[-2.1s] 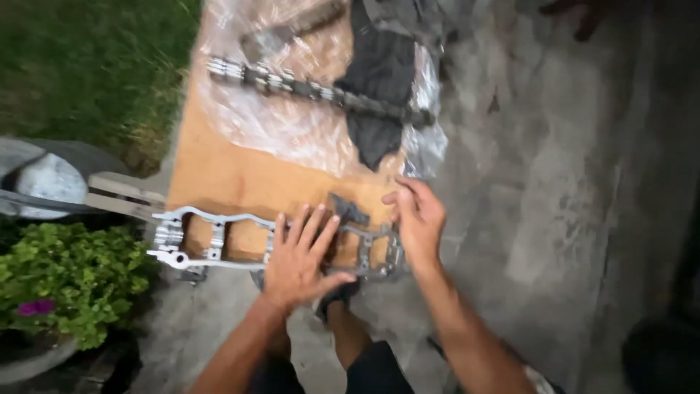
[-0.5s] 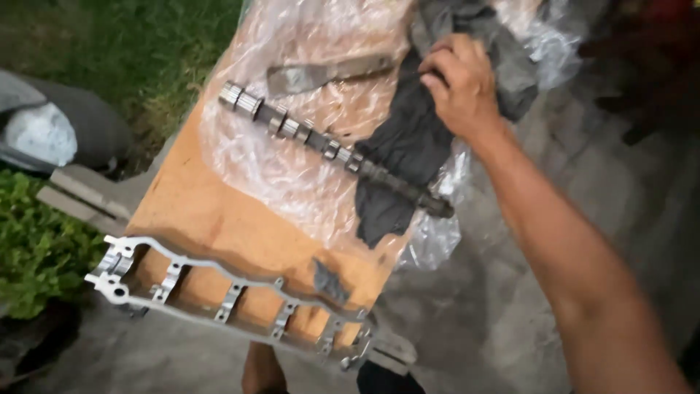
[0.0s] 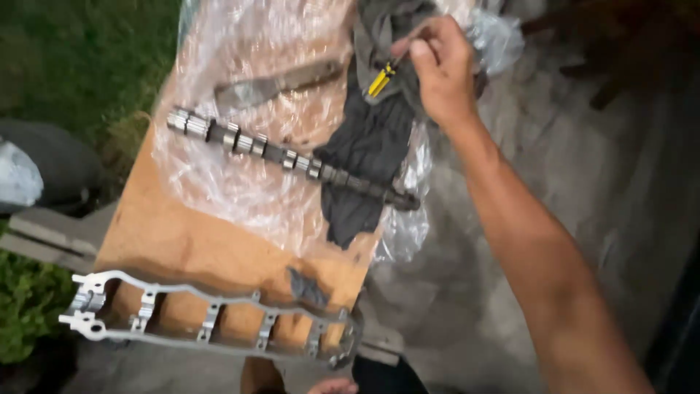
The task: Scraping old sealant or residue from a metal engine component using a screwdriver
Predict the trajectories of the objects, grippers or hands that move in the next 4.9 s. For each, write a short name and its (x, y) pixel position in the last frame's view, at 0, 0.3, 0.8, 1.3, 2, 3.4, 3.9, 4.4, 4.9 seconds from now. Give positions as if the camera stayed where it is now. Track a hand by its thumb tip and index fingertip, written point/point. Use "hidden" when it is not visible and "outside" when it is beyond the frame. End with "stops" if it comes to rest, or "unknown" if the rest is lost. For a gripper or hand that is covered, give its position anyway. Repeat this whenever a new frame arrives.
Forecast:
yellow-handled screwdriver: (390, 68) (341, 80) (434, 93) (436, 106) (471, 158) (472, 208) (461, 362) outside (385, 392)
right hand: (417, 42)/(414, 39) (339, 94)/(330, 77) (436, 105)/(432, 84) (438, 126)/(436, 100) (477, 153)/(479, 163) (475, 221)/(478, 204) (463, 376)/(467, 357) outside outside/(391, 389)

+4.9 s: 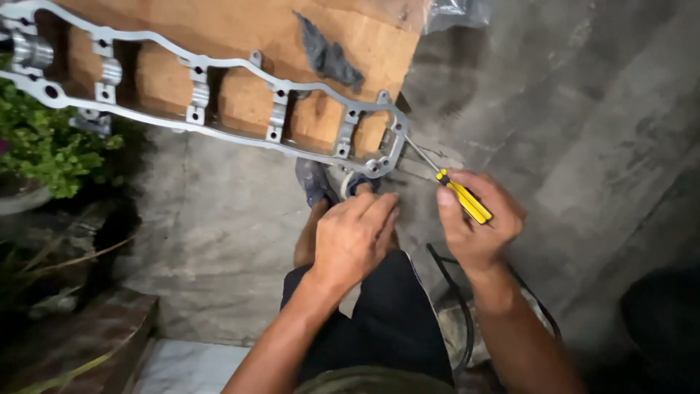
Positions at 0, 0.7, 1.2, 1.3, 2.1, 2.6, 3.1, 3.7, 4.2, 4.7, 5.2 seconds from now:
yellow-handled screwdriver: (444, 178) (448, 165) (417, 159) (416, 160) (416, 178) (447, 174) (443, 171) (428, 190) (411, 193) (412, 165) (453, 166)
left hand: (395, 211)/(395, 198) (392, 227)/(390, 233) (379, 203)/(374, 196) (375, 190)/(375, 174) (359, 130)/(366, 125) (378, 124)/(382, 123) (311, 144)/(307, 123) (357, 221)/(358, 211) (357, 230)/(358, 220) (359, 246)/(368, 225) (373, 234)/(375, 224)
right hand: (441, 184)/(453, 176) (451, 169)/(461, 159) (417, 157)/(416, 153) (416, 160)/(413, 153) (417, 189)/(413, 182) (441, 188)/(445, 179) (442, 177)/(448, 166) (423, 193)/(429, 185) (404, 197)/(404, 188) (411, 169)/(411, 159) (460, 157)/(459, 156)

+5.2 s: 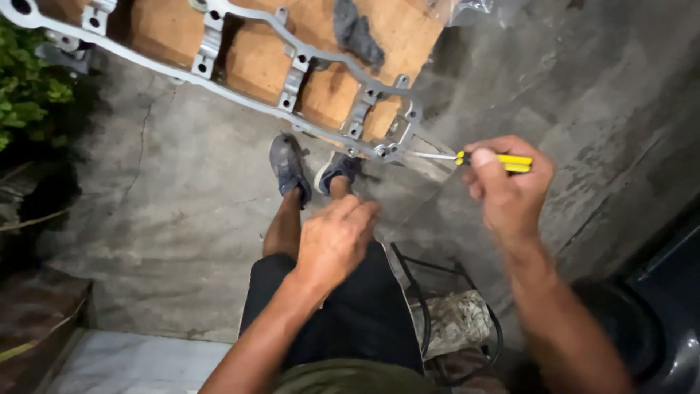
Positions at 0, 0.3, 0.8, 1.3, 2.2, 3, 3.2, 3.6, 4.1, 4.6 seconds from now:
yellow-handled screwdriver: (465, 159) (487, 154) (469, 149) (479, 149) (459, 153) (427, 157) (425, 156) (420, 156) (418, 155) (407, 149)
left hand: (374, 220)/(377, 210) (386, 181)/(385, 168) (401, 137)/(401, 124) (401, 136)/(403, 118) (394, 150)/(389, 144) (398, 180)/(406, 156) (400, 187)/(394, 160) (433, 194)/(419, 163) (426, 193)/(415, 172) (405, 184)/(400, 166)
right hand: (475, 150)/(471, 149) (507, 152)/(497, 147) (487, 146)/(480, 145) (497, 146)/(491, 142) (460, 155)/(472, 151) (420, 164)/(415, 158) (413, 165)/(414, 150) (421, 188)/(422, 149) (422, 113)/(422, 108) (420, 113)/(417, 108)

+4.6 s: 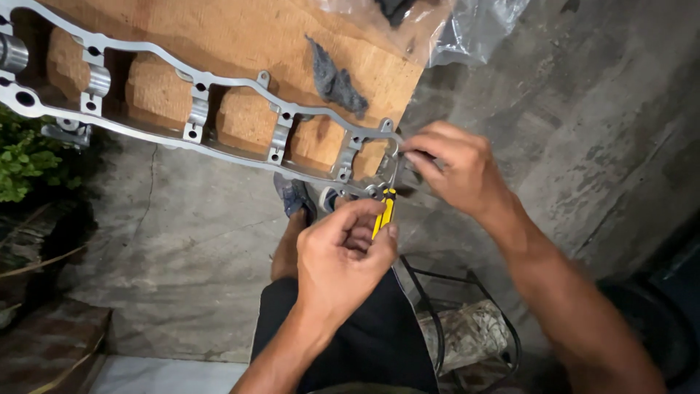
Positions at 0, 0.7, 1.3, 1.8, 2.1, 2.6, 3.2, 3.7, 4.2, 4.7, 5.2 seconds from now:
yellow-handled screwdriver: (389, 194) (381, 197) (335, 213) (361, 285) (362, 290) (358, 279) (346, 276) (386, 260) (438, 214) (431, 190) (422, 190)
left hand: (390, 228)/(384, 211) (375, 231)/(372, 212) (315, 254)/(310, 236) (345, 322)/(347, 301) (345, 323)/(346, 303) (343, 317)/(341, 295) (331, 313)/(330, 292) (379, 302)/(374, 279) (386, 202)/(387, 190) (388, 201)/(394, 183) (384, 201)/(392, 183)
right hand: (404, 152)/(400, 148) (403, 158)/(412, 152) (420, 142)/(421, 143) (439, 145)/(437, 137) (453, 104)/(458, 108) (402, 160)/(409, 152) (422, 144)/(423, 139) (377, 284)/(376, 266) (439, 229)/(444, 207) (437, 210)/(427, 186) (426, 212)/(417, 182)

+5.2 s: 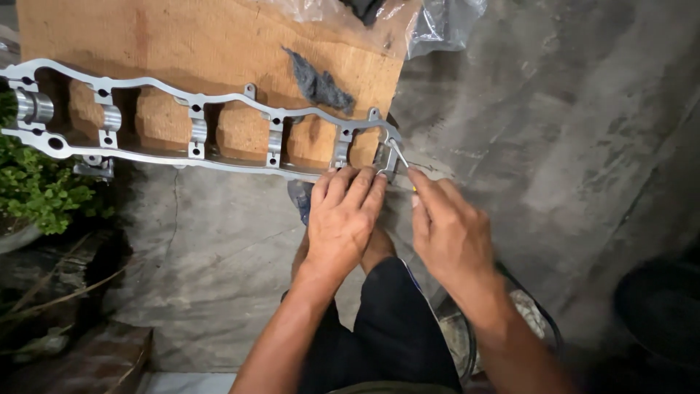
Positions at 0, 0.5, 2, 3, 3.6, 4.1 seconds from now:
yellow-handled screwdriver: (412, 178) (402, 183) (427, 197) (408, 181) (407, 186) (411, 190)
left hand: (378, 194)/(384, 176) (379, 193)/(385, 177) (388, 253)/(395, 237) (379, 296)/(388, 279) (369, 282)/(380, 260) (391, 264)/(395, 241)
right hand: (419, 200)/(406, 171) (402, 201)/(401, 176) (429, 210)/(422, 183) (410, 196)/(401, 162) (409, 201)/(405, 169) (414, 205)/(410, 173)

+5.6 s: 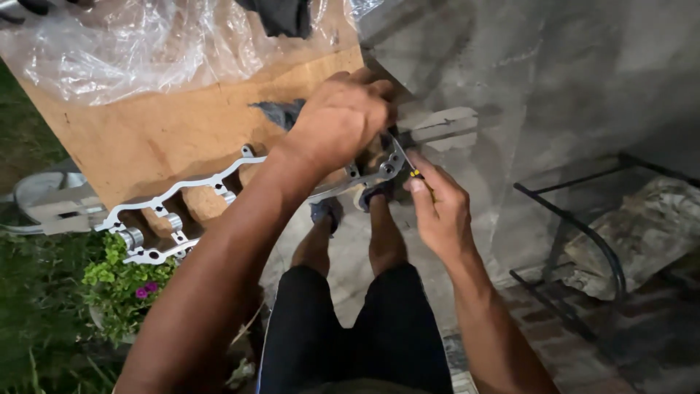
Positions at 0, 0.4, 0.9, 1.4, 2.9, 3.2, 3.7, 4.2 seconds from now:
yellow-handled screwdriver: (413, 170) (417, 171) (428, 177) (474, 186) (410, 161) (400, 164) (397, 132) (420, 120)
left hand: (378, 139)/(373, 127) (406, 126)/(403, 107) (390, 131)/(393, 114) (399, 246)/(400, 236) (382, 192)/(383, 183) (379, 189)/(381, 182) stops
right hand: (417, 181)/(410, 155) (423, 180)/(414, 153) (432, 186)/(425, 161) (477, 193)/(483, 178) (393, 165)/(410, 151) (387, 170)/(399, 156) (384, 131)/(396, 123) (406, 107)/(420, 106)

